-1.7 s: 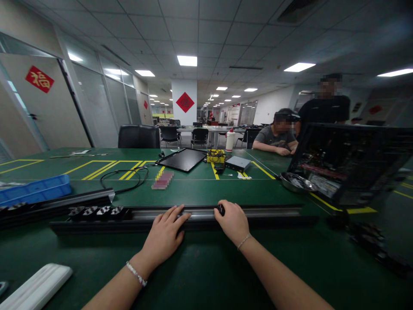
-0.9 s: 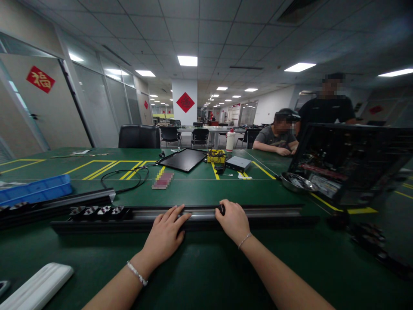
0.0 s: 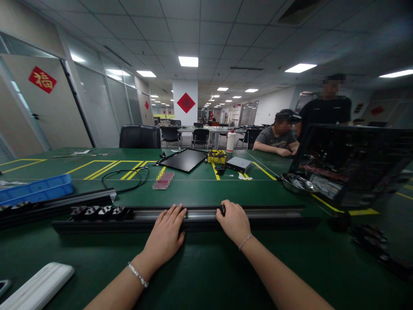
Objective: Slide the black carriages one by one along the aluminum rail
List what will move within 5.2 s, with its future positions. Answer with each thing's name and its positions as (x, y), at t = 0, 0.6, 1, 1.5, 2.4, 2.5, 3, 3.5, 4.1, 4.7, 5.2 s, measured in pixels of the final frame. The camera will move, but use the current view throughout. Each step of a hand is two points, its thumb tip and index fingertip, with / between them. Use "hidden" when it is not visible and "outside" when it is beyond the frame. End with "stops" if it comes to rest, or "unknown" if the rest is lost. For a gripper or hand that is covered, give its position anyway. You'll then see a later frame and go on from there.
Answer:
black rail carriage: (223, 209) (223, 209) (224, 209) (224, 209) (225, 208) (225, 208) (227, 208) (228, 208) (231, 207) stops
right hand: (220, 209)/(221, 209) (221, 209)/(222, 208) (219, 208)/(222, 208) (221, 208)/(222, 208) (221, 209)/(222, 203) (221, 209)/(223, 203) (224, 209)/(225, 202) (224, 209)/(227, 204) (227, 209)/(230, 202) stops

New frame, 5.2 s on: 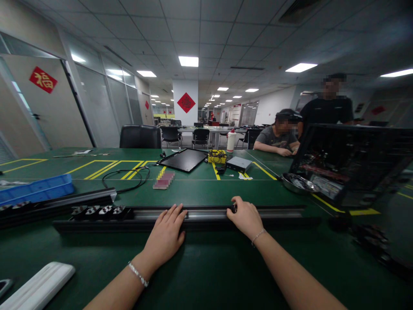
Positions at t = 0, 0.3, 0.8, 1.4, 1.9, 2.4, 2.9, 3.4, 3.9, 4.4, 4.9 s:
right hand: (229, 209)/(232, 202) (231, 209)/(232, 202) (231, 209)/(232, 202) (234, 209)/(233, 201) (234, 208)/(236, 201) (235, 209)/(236, 201) (236, 209)/(236, 201) (236, 209)/(236, 201) (237, 209)/(235, 201) (238, 209)/(237, 200) (238, 208)/(242, 201)

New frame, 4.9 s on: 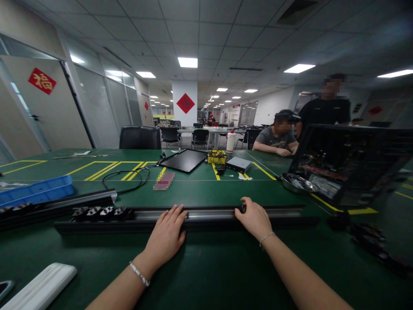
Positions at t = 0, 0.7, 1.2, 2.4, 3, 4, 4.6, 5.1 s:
black rail carriage: (243, 208) (243, 207) (246, 207) (248, 208) (250, 208) (251, 208) (255, 209) (258, 208)
right hand: (238, 208)/(242, 201) (239, 209)/(242, 201) (241, 209)/(244, 201) (243, 209)/(245, 201) (246, 208)/(246, 200) (247, 209)/(248, 199) (249, 209)/(253, 203) (251, 209)/(256, 204)

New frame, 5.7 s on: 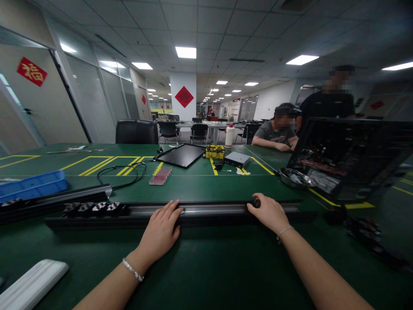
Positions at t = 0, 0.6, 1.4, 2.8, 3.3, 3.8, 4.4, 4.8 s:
black rail carriage: (256, 202) (258, 202) (260, 202) (262, 202) stops
right hand: (250, 203)/(254, 198) (252, 203)/(254, 197) (255, 203)/(255, 194) (256, 203)/(257, 196) stops

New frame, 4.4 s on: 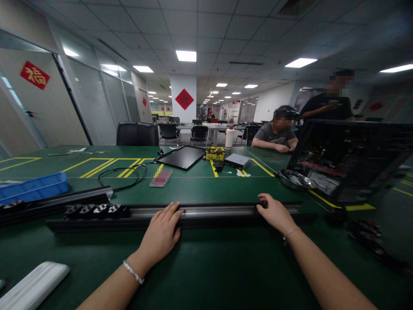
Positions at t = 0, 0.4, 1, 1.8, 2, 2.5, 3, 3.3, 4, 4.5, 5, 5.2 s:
black rail carriage: (265, 204) (265, 204) (266, 204) (267, 203) (268, 203) (270, 204) (271, 204) (271, 203) (273, 203) (275, 204) stops
right hand: (259, 205)/(258, 197) (259, 204)/(259, 197) (261, 205)/(261, 197) (263, 205)/(261, 197) (263, 205)/(262, 196) (263, 204)/(266, 196) (264, 204)/(266, 196) (266, 204)/(267, 196) (268, 204)/(268, 195) (269, 204)/(268, 195) stops

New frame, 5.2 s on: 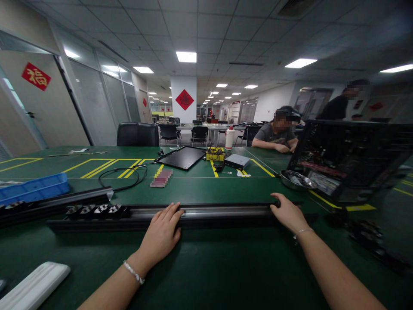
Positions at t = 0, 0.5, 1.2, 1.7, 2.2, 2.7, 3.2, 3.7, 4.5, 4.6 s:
black rail carriage: (277, 203) (279, 203) (280, 203) (282, 203) (283, 203) (286, 203) (287, 203) stops
right hand: (272, 204)/(272, 196) (274, 204)/(273, 195) (275, 204)/(274, 196) (277, 204)/(275, 197) (278, 204)/(277, 197) (279, 204)/(280, 196) (282, 204)/(281, 196) (282, 204)/(281, 197) (283, 203)/(285, 198) (283, 204)/(284, 200)

